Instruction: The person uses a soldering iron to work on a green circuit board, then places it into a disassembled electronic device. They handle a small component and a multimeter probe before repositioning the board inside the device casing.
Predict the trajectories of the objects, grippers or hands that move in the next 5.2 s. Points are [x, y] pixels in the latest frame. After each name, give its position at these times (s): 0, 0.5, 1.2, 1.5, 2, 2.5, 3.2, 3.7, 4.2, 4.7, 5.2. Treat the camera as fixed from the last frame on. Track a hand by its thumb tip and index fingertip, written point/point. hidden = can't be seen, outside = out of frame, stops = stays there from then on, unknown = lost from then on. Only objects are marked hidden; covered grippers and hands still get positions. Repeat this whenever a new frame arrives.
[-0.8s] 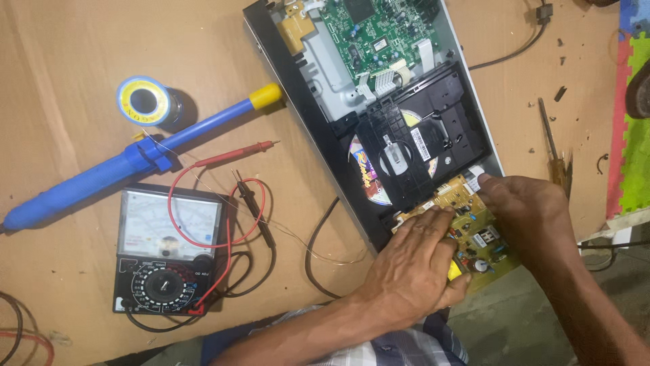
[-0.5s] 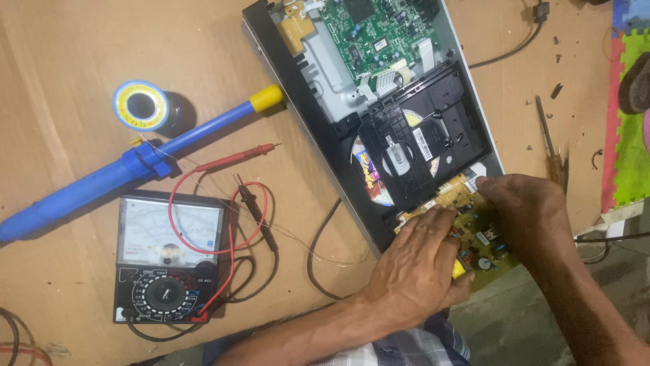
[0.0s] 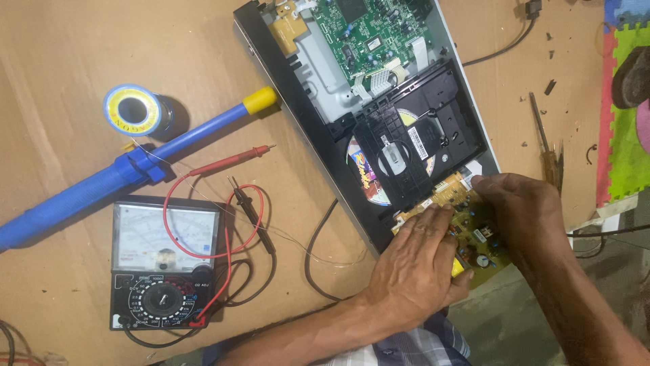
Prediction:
yellow-brown circuit board: [458, 226] [456, 226] [455, 227] [456, 226] [455, 227] [454, 226] [454, 227] [455, 226] [457, 226] [455, 225] [469, 238]
white flat ribbon cable: [471, 175] [470, 175] [467, 177] [467, 176] [468, 178] [468, 176] [465, 178] [469, 178] [470, 178] [469, 177] [480, 186]
left hand: [473, 270]/[450, 235] [469, 269]/[449, 235] [466, 272]/[446, 240] [467, 271]/[449, 236] [464, 272]/[448, 238] [465, 272]/[448, 238] [465, 271]/[446, 239] [466, 270]/[450, 238] [470, 272]/[455, 236] [469, 272]/[452, 243] [478, 277]/[466, 257]
right hand: [473, 184]/[471, 186] [474, 204]/[469, 192] [474, 190]/[473, 204] [468, 184]/[468, 197] [483, 190]/[467, 189] [469, 178]/[466, 189] [468, 181]/[466, 191] [474, 183]/[469, 190] [474, 179]/[473, 187] [472, 179]/[469, 186] [491, 202]/[486, 185]

